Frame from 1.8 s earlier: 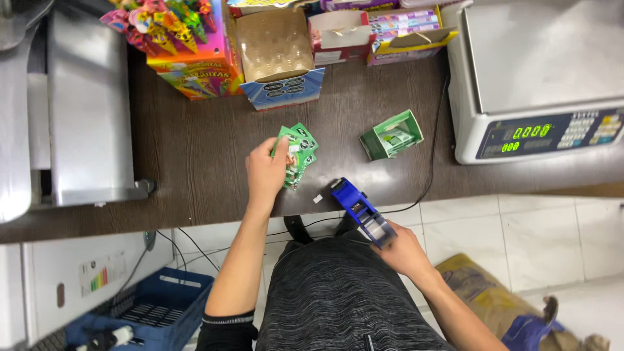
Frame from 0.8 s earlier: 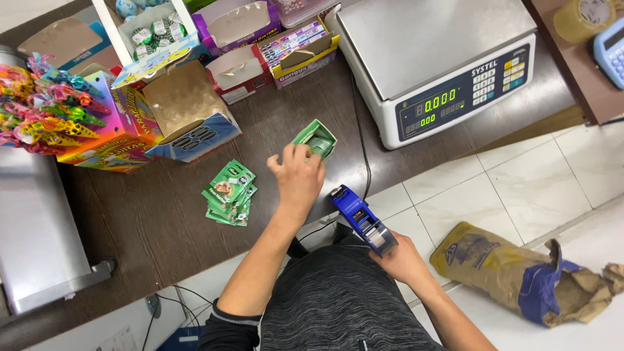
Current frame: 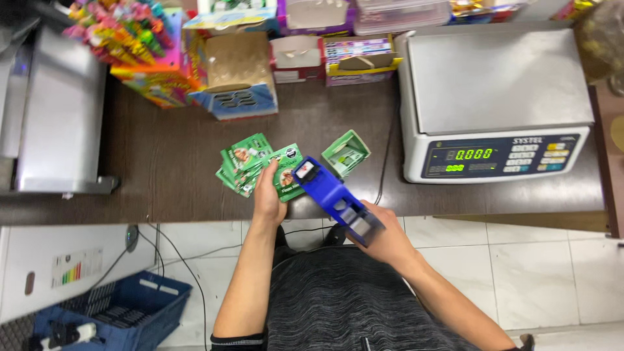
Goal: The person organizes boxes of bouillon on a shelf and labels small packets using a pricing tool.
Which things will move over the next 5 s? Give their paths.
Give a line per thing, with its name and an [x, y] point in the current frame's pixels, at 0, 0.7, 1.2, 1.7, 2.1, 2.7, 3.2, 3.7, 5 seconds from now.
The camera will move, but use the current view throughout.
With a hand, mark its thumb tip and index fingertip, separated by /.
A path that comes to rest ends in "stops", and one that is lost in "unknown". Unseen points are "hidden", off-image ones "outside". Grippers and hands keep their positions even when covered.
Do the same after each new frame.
blue pricing gun: [334, 199] [321, 222] [325, 241] [363, 240] [384, 226] [394, 226] [336, 210] [297, 196] [359, 228]
small green cardboard box: [346, 154] [346, 154] [346, 154] [346, 154] [333, 147] [341, 148] stops
green seasoning packet: [285, 173] [249, 149] [262, 152] [242, 132] [242, 132] [242, 132] [242, 132] [242, 132] hidden
green seasoning packet: hidden hidden hidden hidden hidden [320, 134] [284, 168] [261, 170] [239, 143]
left hand: [272, 159]/[280, 161] [244, 146]/[246, 143] [264, 149]/[257, 134] [348, 173]/[343, 170] [329, 161]/[333, 153] [314, 130]/[307, 118] [273, 176]/[268, 163] [246, 169]/[253, 159] [338, 173]/[338, 159]
right hand: [346, 230]/[349, 215] [324, 259]/[334, 250] [316, 275]/[328, 272] [352, 274]/[364, 272] [382, 263]/[391, 260] [397, 256]/[407, 257] [347, 235]/[355, 231] [294, 228]/[301, 217] [351, 266]/[361, 260]

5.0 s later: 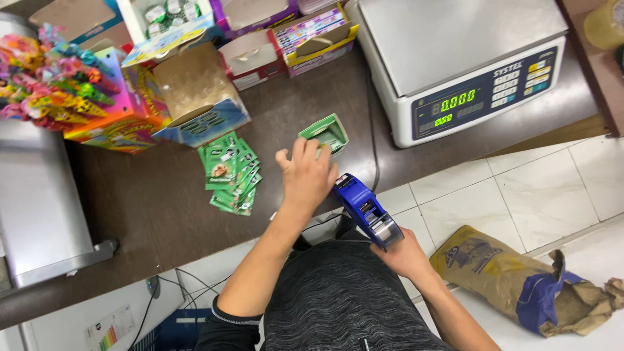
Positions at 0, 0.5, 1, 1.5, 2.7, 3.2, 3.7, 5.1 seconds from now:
blue pricing gun: [367, 210] [389, 192] [388, 189] [356, 202] [325, 222] [402, 216] [419, 188] [383, 180]
small green cardboard box: [325, 136] [315, 135] [333, 145] [333, 145] [333, 145] [333, 145] [314, 139] [342, 157]
green seasoning packet: hidden hidden [317, 134] [272, 166] [224, 154] [222, 160] stops
left hand: [329, 164]/[325, 150] [312, 149]/[314, 151] [317, 130]/[312, 131] [248, 165]/[254, 164] [218, 159]/[212, 150] [356, 173]/[340, 166] [319, 154]/[318, 155] [301, 135]/[286, 129]
right hand: [371, 248]/[379, 240] [399, 228]/[406, 220] [399, 223]/[405, 216] [366, 231]/[364, 216] [326, 262]/[336, 254] [382, 250]/[396, 239] [411, 221]/[422, 202] [385, 208]/[391, 190]

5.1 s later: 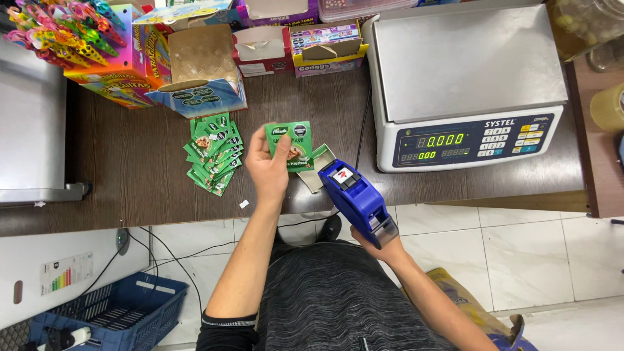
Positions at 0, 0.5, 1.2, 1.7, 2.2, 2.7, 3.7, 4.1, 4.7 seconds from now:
blue pricing gun: [357, 202] [336, 214] [261, 220] [276, 245] [307, 255] [454, 184] [484, 43] [480, 44] [464, 50]
small green cardboard box: [318, 169] [318, 169] [318, 169] [318, 169] [318, 169] [318, 169] [311, 155] [314, 141] [317, 137]
green seasoning packet: [290, 146] [283, 181] [231, 194] [205, 146] [213, 131] [208, 136] stops
left hand: [284, 137]/[273, 128] [263, 171]/[269, 163] [206, 185]/[220, 178] [193, 142]/[192, 134] [214, 136]/[197, 117] [314, 233]/[313, 230] [311, 177]/[298, 168] [310, 165]/[295, 152] [209, 158]/[181, 143]
right hand: [351, 229]/[362, 213] [347, 247]/[357, 232] [281, 261]/[292, 249] [276, 281]/[297, 269] [293, 281]/[331, 269] [422, 213]/[444, 208] [498, 63]/[514, 60] [508, 57]/[526, 48] [263, 191]/[267, 180]

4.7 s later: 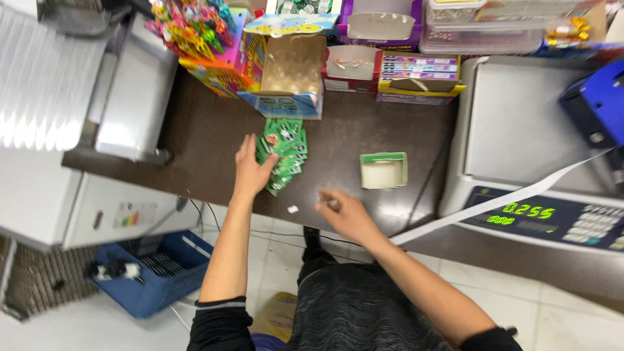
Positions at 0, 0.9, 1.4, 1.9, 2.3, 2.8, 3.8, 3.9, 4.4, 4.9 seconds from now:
stack of green seasoning packets: hidden [280, 151] [302, 170] [336, 192] [348, 200] [394, 163] [381, 161] stops
left hand: [276, 157]/[256, 137] [265, 162]/[261, 145] [277, 172]/[280, 151] [310, 197]/[318, 181] [330, 204]/[332, 185] [381, 196]/[379, 144] [372, 190]/[371, 147] [372, 190]/[371, 147] [373, 190]/[374, 148] [366, 195]/[359, 141]
right hand: [317, 205]/[322, 194] [271, 161]/[280, 131] [293, 181]/[303, 160] [329, 202]/[337, 186] [350, 207]/[352, 199] [408, 172]/[400, 158] [401, 168]/[400, 160] [397, 171]/[394, 157] [395, 155]/[384, 134] [386, 172]/[374, 137]

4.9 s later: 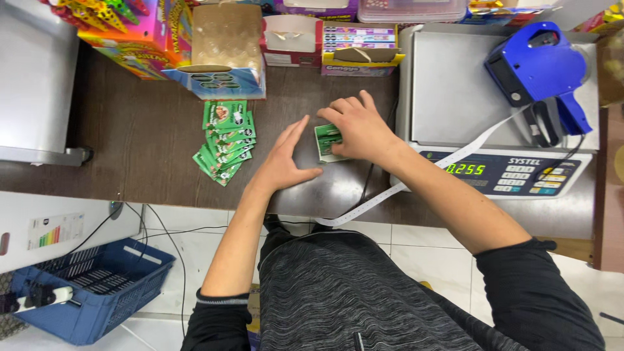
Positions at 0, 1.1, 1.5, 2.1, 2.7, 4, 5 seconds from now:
small green cardboard box: [333, 143] [333, 143] [333, 143] [349, 142] [339, 154] [347, 153] [352, 149]
stack of green seasoning packets: [331, 139] [349, 148] [349, 148] [349, 148] hidden hidden hidden
stack of green seasoning packets: hidden [229, 126] [264, 158] [375, 178] [340, 149] [346, 149] [354, 151]
left hand: [320, 174]/[307, 119] [224, 139]/[210, 122] [257, 167]/[245, 140] [338, 161]/[344, 124] [337, 145]/[338, 134] [351, 120]/[351, 131] [239, 176]/[208, 127]
right hand: [337, 149]/[322, 114] [241, 135]/[245, 116] [280, 167]/[282, 145] [390, 183]/[377, 173] [355, 158]/[350, 147] [358, 157]/[352, 134] [240, 139]/[266, 118]

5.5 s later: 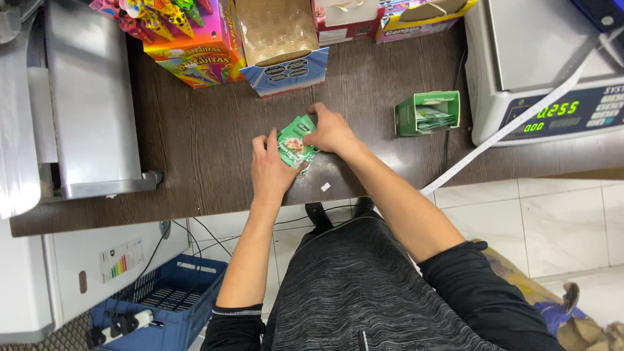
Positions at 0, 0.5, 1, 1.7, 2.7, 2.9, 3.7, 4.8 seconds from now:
small green cardboard box: [427, 113] [427, 113] [427, 113] [427, 113] [427, 122] [429, 122] [442, 121] [445, 117]
stack of green seasoning packets: [296, 142] [301, 136] [310, 138] [491, 136] [447, 110] [446, 111] [459, 114] [449, 114]
left hand: [307, 167]/[273, 130] [300, 159]/[266, 121] [303, 153]/[287, 127] [418, 157]/[405, 91] [421, 109]/[428, 95] [423, 108]/[431, 95] [427, 126]/[441, 98] [428, 141]/[435, 93]
right hand: [302, 140]/[309, 115] [314, 134]/[308, 110] [325, 143]/[321, 110] [489, 146]/[497, 132] [457, 114]/[458, 106] [458, 116]/[457, 109] [468, 121]/[460, 107] [444, 139]/[442, 105]

